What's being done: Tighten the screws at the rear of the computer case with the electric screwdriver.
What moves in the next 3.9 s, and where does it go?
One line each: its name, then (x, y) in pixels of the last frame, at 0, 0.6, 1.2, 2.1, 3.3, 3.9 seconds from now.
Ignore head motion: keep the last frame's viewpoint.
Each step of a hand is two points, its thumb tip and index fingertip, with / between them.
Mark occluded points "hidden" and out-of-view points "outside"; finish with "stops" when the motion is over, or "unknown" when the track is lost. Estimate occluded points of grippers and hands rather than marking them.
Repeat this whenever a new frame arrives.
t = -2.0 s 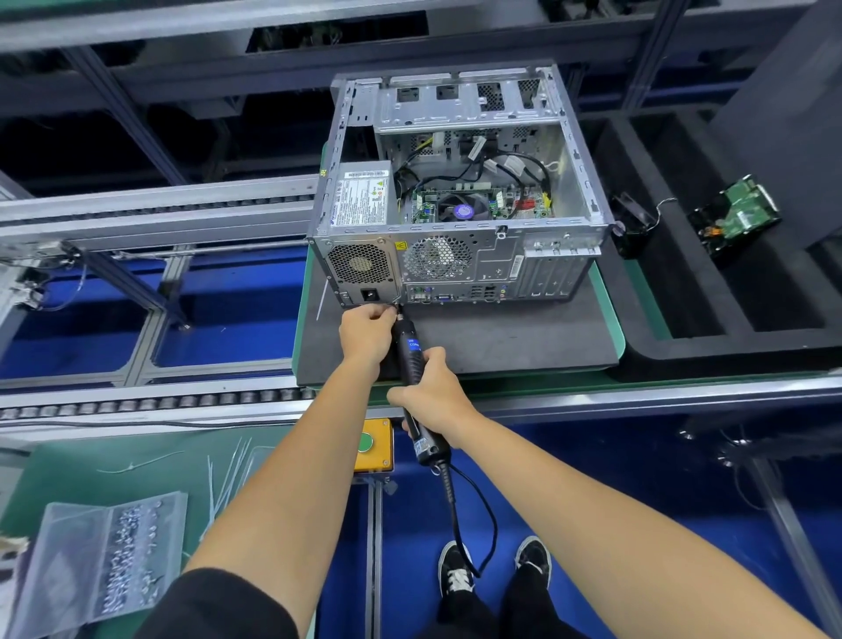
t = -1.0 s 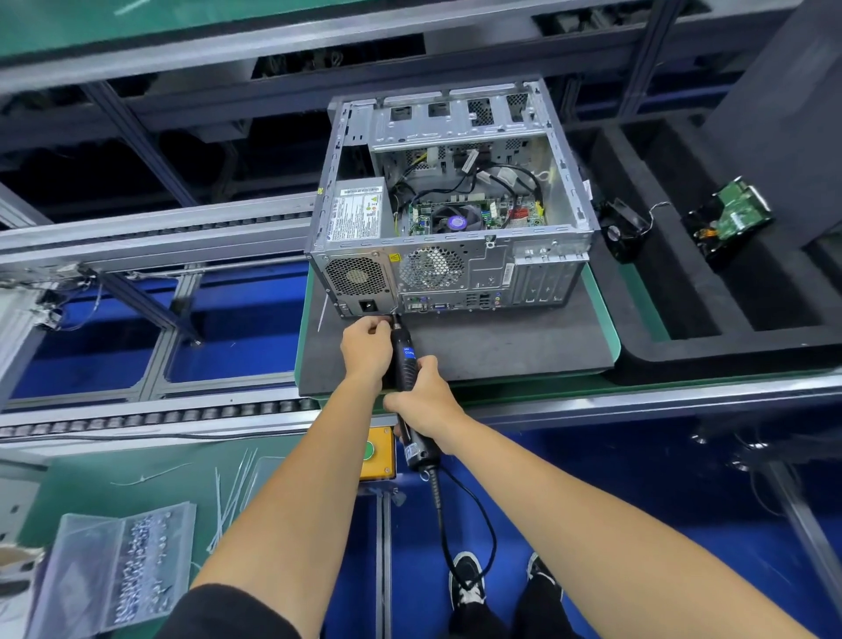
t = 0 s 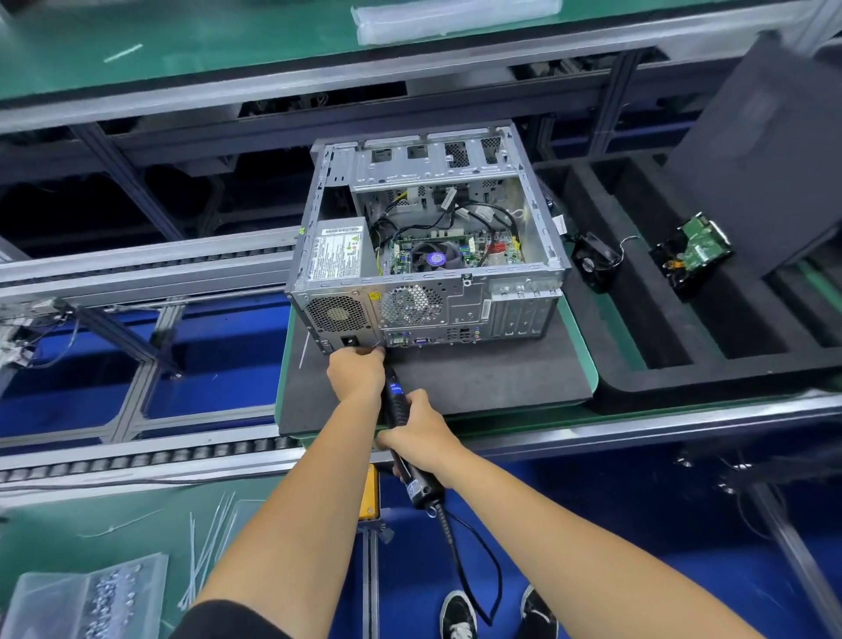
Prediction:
black electric screwdriver: (405, 432) (423, 426) (424, 427) (632, 179) (663, 287) (671, 286)
left hand: (378, 347)/(376, 353) (367, 350)/(372, 356) (364, 364)/(364, 358) (580, 191)/(602, 178) (615, 337)/(615, 340) (614, 343)/(614, 338)
right hand: (376, 442)/(396, 411) (401, 445)/(414, 407) (404, 443)/(415, 402) (604, 199)/(614, 165) (654, 290)/(649, 284) (659, 292)/(660, 283)

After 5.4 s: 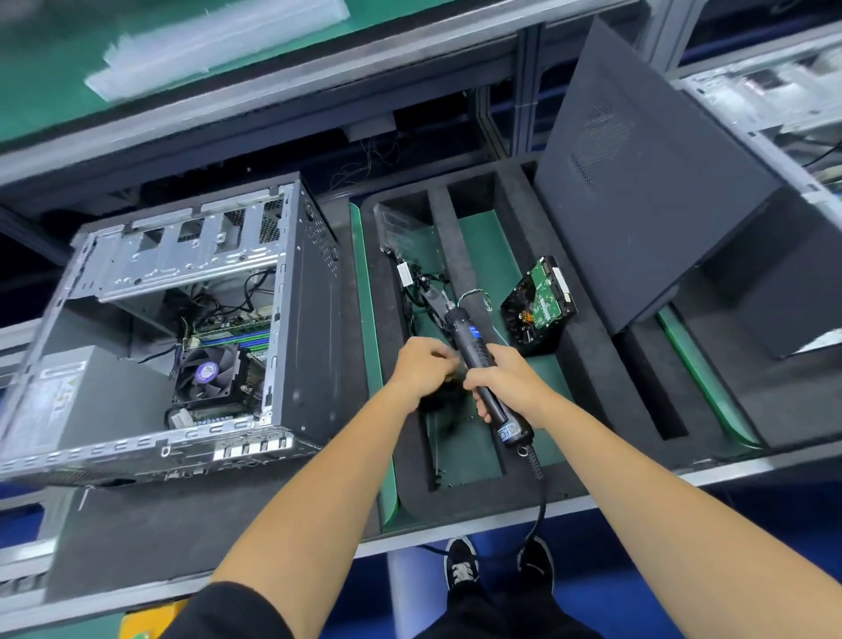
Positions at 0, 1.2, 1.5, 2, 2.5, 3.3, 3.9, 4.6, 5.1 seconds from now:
black electric screwdriver: (485, 373) (224, 412) (32, 522) (49, 625) outside (132, 624) (134, 619) stops
left hand: (452, 365)/(457, 367) (152, 263)/(152, 272) outside outside (136, 513)/(124, 527) (136, 499)/(138, 514) (137, 498)/(148, 499) (131, 498)/(145, 499) (126, 501)/(137, 512)
right hand: (466, 384)/(474, 371) (196, 431)/(205, 405) outside/(17, 512) outside/(31, 616) outside/(139, 605) outside/(137, 590) outside/(140, 585) outside/(134, 586) outside/(133, 584)

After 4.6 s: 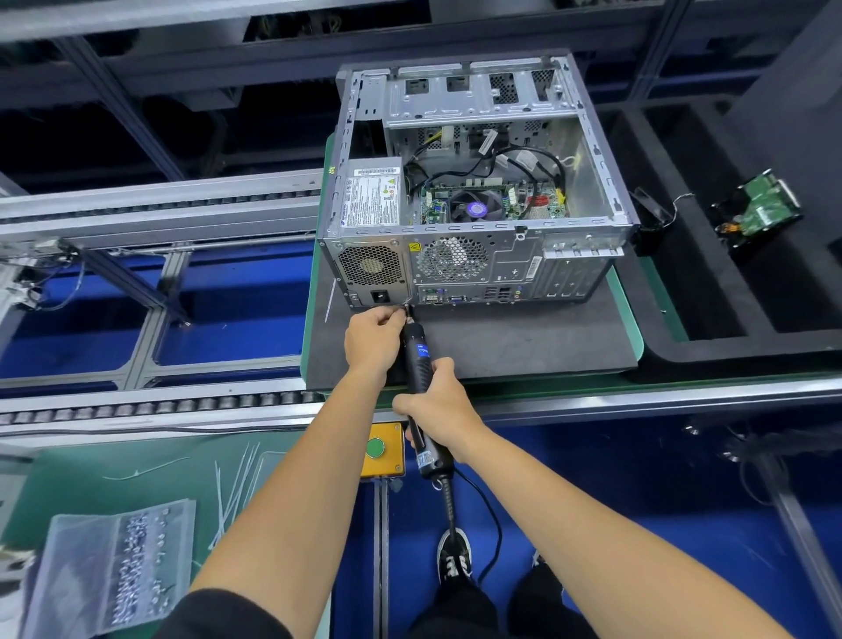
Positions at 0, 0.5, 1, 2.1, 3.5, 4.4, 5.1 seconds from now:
black electric screwdriver: (424, 397) (421, 395) (423, 395) (430, 396) (436, 393) (455, 392) (487, 399)
right hand: (393, 405)/(419, 374) (393, 406)/(417, 373) (393, 406)/(418, 376) (402, 405)/(423, 374) (410, 401)/(429, 371) (435, 404)/(443, 371) (467, 411)/(476, 378)

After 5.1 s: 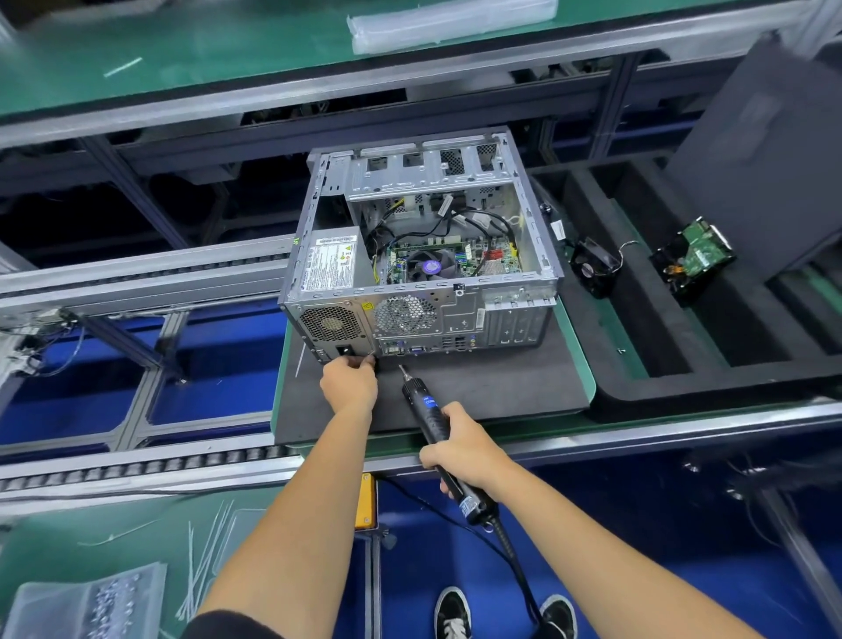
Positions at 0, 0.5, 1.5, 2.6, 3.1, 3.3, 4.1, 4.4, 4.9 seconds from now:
black electric screwdriver: (443, 445) (441, 440) (454, 394) (476, 374) (474, 375) (472, 374) (476, 394) (477, 396) (453, 324)
left hand: (369, 355)/(370, 363) (368, 360)/(369, 365) (362, 367)/(363, 361) (360, 375)/(367, 353) (360, 377)/(364, 356) (363, 367)/(369, 364) (385, 362)/(391, 352) (380, 363)/(389, 358) (367, 210)/(380, 207)
right hand: (423, 459)/(434, 425) (421, 454)/(432, 418) (449, 413)/(441, 380) (465, 379)/(452, 355) (465, 380)/(454, 358) (469, 381)/(454, 358) (482, 417)/(469, 399) (482, 419)/(459, 388) (454, 358)/(435, 327)

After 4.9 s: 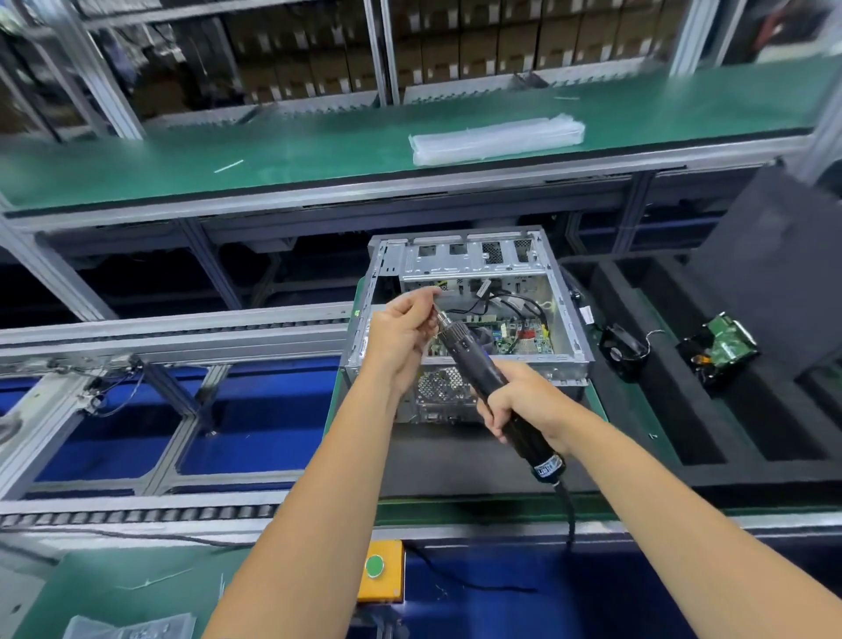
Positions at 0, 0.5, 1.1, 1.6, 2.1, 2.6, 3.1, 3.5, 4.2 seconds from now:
black electric screwdriver: (497, 395) (700, 320) (721, 380) (704, 377) stops
left hand: (431, 297)/(441, 295) (643, 216)/(657, 205) (653, 301)/(664, 302) (639, 398)/(640, 401) (646, 415)/(653, 421) (644, 415)/(648, 418) (649, 449)/(648, 454) (648, 458)/(646, 460) (627, 400)/(630, 401)
right hand: (498, 425)/(480, 397) (695, 352)/(666, 313) (725, 389)/(697, 358) (691, 386)/(699, 373) (696, 380)/(691, 376) stops

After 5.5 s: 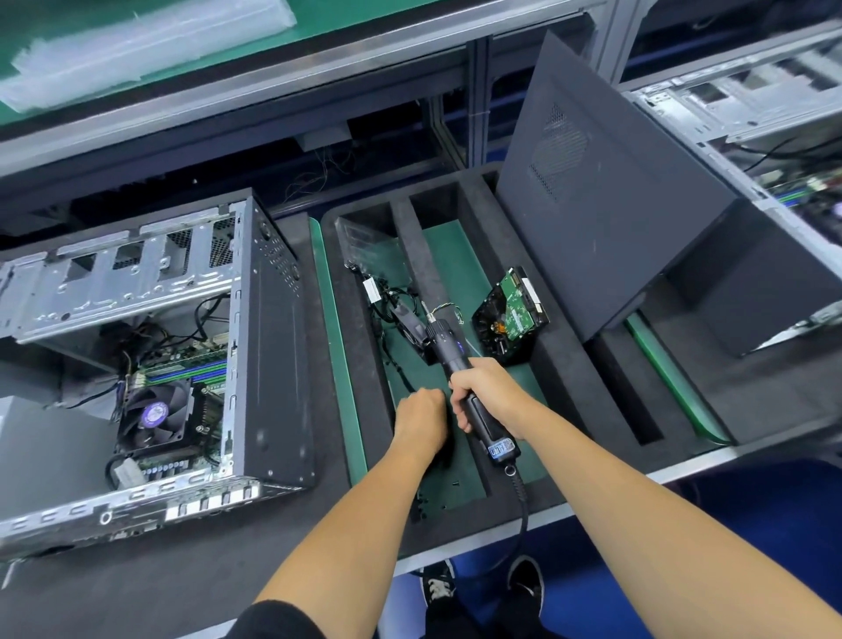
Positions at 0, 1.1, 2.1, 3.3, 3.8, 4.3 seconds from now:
black electric screwdriver: (470, 389) (428, 346) outside outside outside outside
left hand: (434, 410)/(437, 407) (346, 211)/(346, 202) outside (60, 595)/(77, 620) (69, 586)/(87, 568) (75, 576)/(91, 559)
right hand: (455, 399)/(455, 390) (404, 365)/(400, 334) outside/(64, 637) outside outside outside

